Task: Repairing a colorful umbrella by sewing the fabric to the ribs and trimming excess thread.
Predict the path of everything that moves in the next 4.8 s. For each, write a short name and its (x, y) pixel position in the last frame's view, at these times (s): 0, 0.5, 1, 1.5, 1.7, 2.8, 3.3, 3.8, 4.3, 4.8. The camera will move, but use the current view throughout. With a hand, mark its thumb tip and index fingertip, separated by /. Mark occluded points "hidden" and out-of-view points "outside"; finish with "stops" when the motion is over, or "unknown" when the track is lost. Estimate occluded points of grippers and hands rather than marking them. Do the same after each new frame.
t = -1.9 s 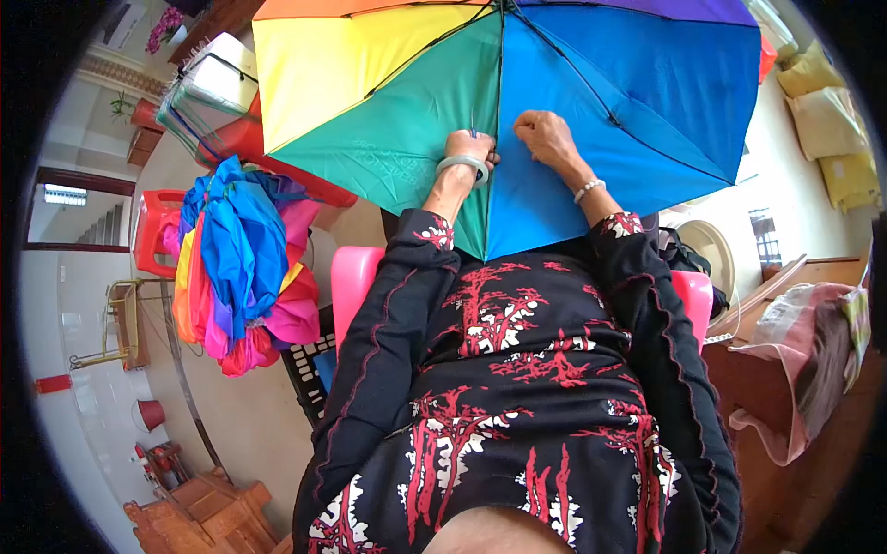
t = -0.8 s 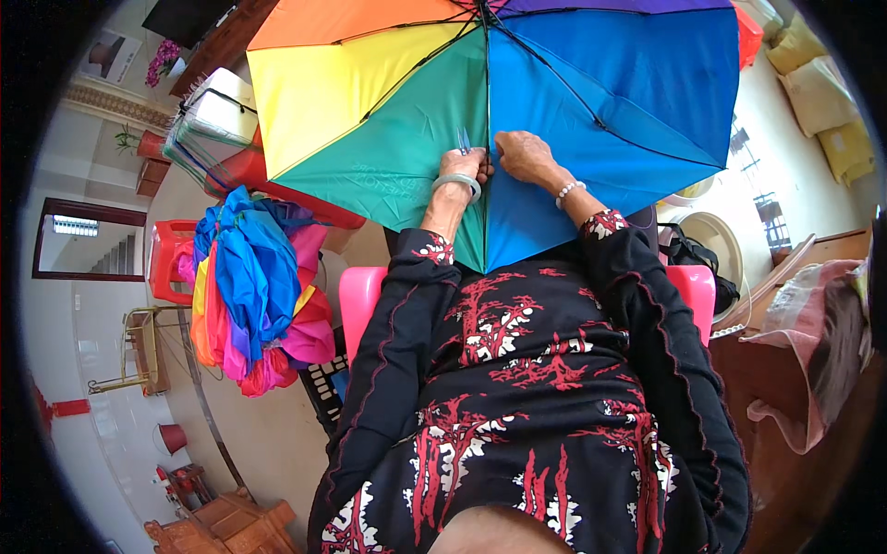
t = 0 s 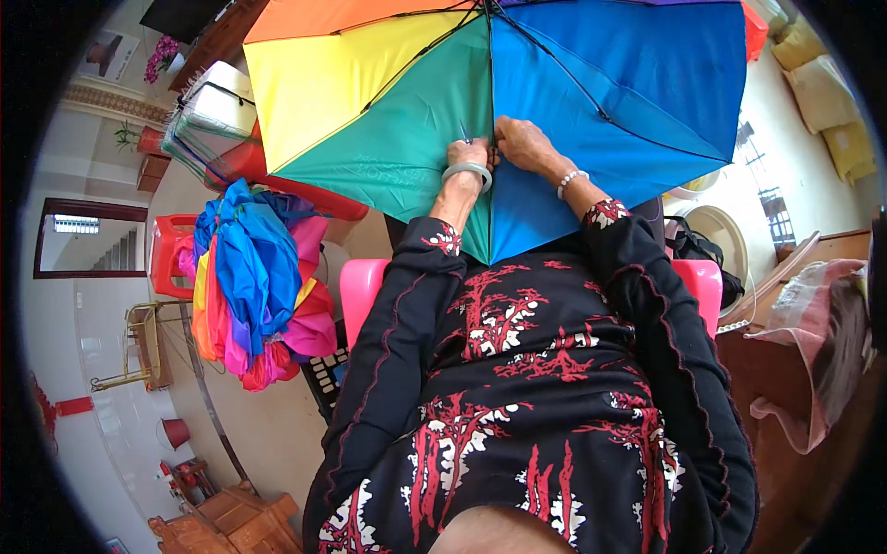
sewing needle with thread: (496, 141) (538, 118) (503, 139) (496, 142) (490, 139) (497, 142) (494, 142) (518, 117) (524, 127) (515, 135)
left hand: (486, 137)/(490, 146) (470, 137)/(476, 145) (472, 137)/(476, 142) (480, 138)/(481, 145) (484, 138)/(483, 144) (471, 137)/(471, 144) (480, 137)/(480, 145) (481, 139)/(484, 147) stops
right hand: (505, 138)/(504, 137) (538, 118)/(540, 123) (511, 142)/(509, 148) (503, 146)/(499, 149) (500, 142)/(495, 145) (504, 140)/(499, 146) (501, 140)/(496, 143) (521, 117)/(520, 122) (521, 120)/(526, 130) (524, 129)/(527, 129)

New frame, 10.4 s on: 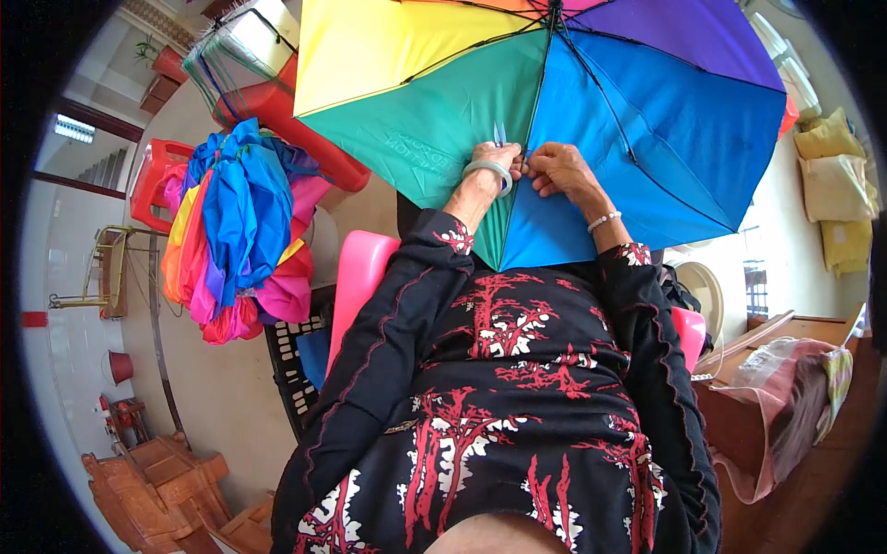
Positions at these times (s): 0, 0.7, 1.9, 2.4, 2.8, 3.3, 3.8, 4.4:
sewing needle with thread: (527, 161) (551, 148) (555, 130) (532, 151) (524, 147) (527, 150) (528, 146) (561, 130)
right hand: (533, 157)/(532, 164) (548, 142)/(548, 144) (566, 116)/(562, 115) (542, 151)/(540, 149) (530, 150)/(527, 144) (531, 150)/(528, 144) (527, 149)/(526, 147) (565, 134)/(572, 135)

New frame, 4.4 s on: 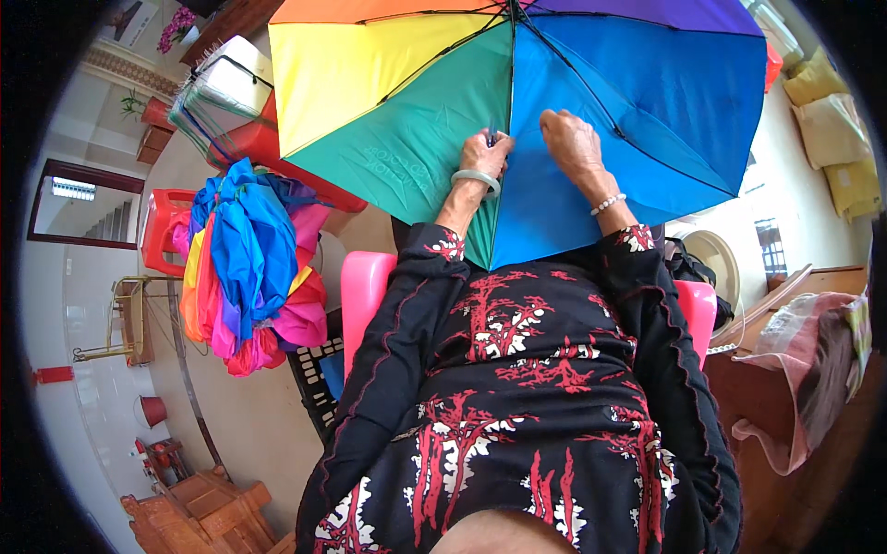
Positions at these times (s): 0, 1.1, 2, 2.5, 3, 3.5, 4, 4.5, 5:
small thread snips: (491, 137) (476, 133) (478, 135) (472, 137) (483, 138) (502, 134) (499, 135) (485, 133) (479, 135)
sewing needle with thread: (541, 120) (505, 141) (506, 142) (505, 148) (525, 139) (530, 137) (562, 105) (525, 133) (509, 143)
right hand: (546, 123)/(553, 123) (513, 147)/(509, 144) (516, 146)/(516, 146) (508, 147)/(507, 148) (528, 136)/(533, 137) (536, 136)/(538, 134) (569, 100)/(568, 103) (532, 124)/(532, 128) (515, 148)/(516, 147)

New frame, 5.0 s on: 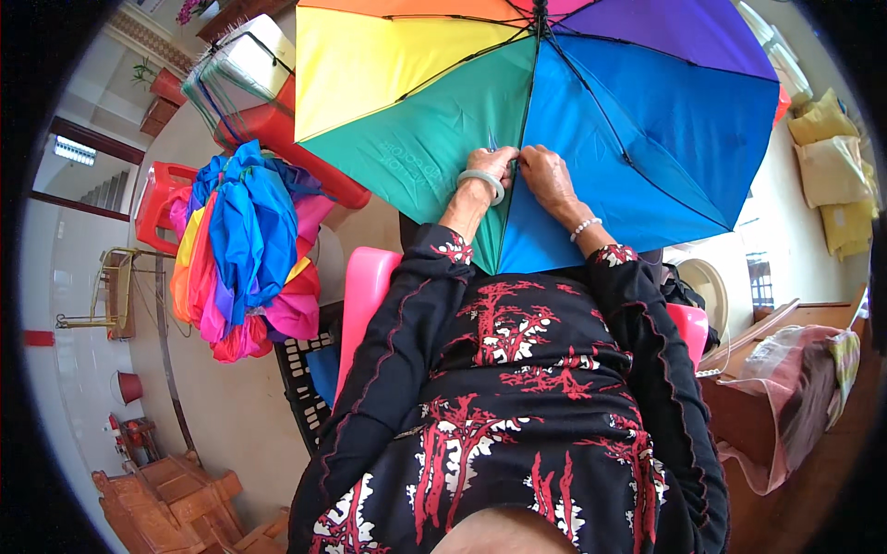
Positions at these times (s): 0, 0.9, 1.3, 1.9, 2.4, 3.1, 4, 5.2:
rainbow umbrella: (532, 101) (528, 106) (529, 105) (530, 104) (528, 104) (529, 105) (530, 104) (538, 61)
small thread snips: (492, 145) (487, 146) (491, 145) (524, 150) (520, 149) (503, 145) (509, 156) (463, 133)
sewing needle with thread: (520, 157) (522, 158) (532, 150) (536, 150) (569, 131) (522, 160) (524, 159) (697, 90)
left hand: (516, 150)/(508, 159) (509, 148)/(510, 157) (513, 150)/(511, 157) (520, 161)/(517, 155) (518, 156)/(516, 156) (511, 155)/(495, 149) (502, 163)/(501, 169) (447, 142)/(444, 137)
right hand: (525, 162)/(526, 162) (525, 155)/(524, 157) (541, 146)/(540, 149) (542, 145)/(542, 149) (578, 127)/(573, 129) (528, 162)/(530, 160) (529, 163)/(531, 163) (697, 90)/(689, 82)

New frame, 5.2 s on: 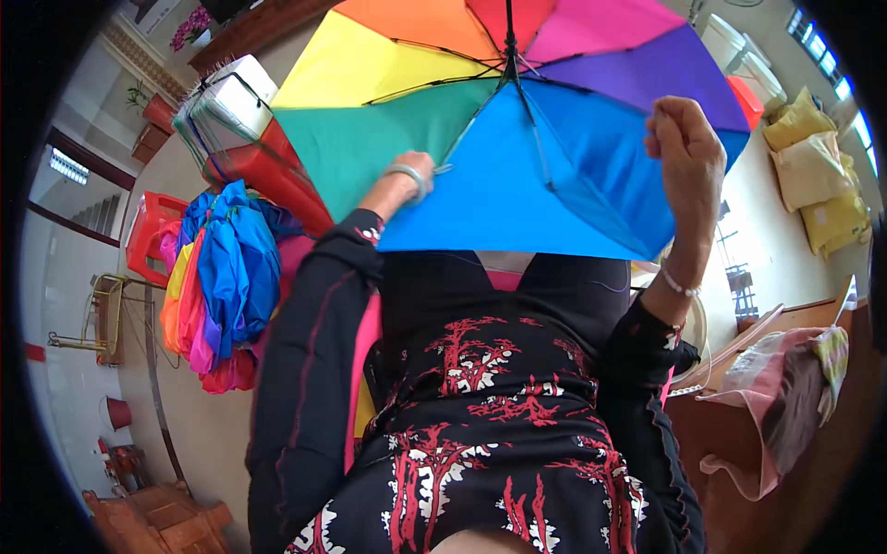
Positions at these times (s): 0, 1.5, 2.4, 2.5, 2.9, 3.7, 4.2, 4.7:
rainbow umbrella: (509, 97) (518, 100) (523, 95) (523, 95) (509, 131) (496, 146) stops
small thread snips: (438, 170) (454, 174) (478, 186) (477, 186) (476, 187) (464, 187) stops
sewing needle with thread: (654, 115) (535, 184) (512, 148) (513, 153) (513, 167) (494, 192) stops
left hand: (423, 180)/(420, 175) (450, 186)/(439, 185) (483, 199)/(471, 201) (482, 198)/(470, 200) (488, 194)/(487, 203) (476, 193)/(482, 204) (478, 192)/(482, 203) (485, 191)/(484, 199)
right hand: (655, 115)/(647, 108) (542, 187)/(537, 192) (525, 158)/(516, 158) (524, 156)/(515, 155) (520, 170)/(516, 174) (503, 194)/(503, 193) (500, 202)/(501, 199) (497, 194)/(496, 194)

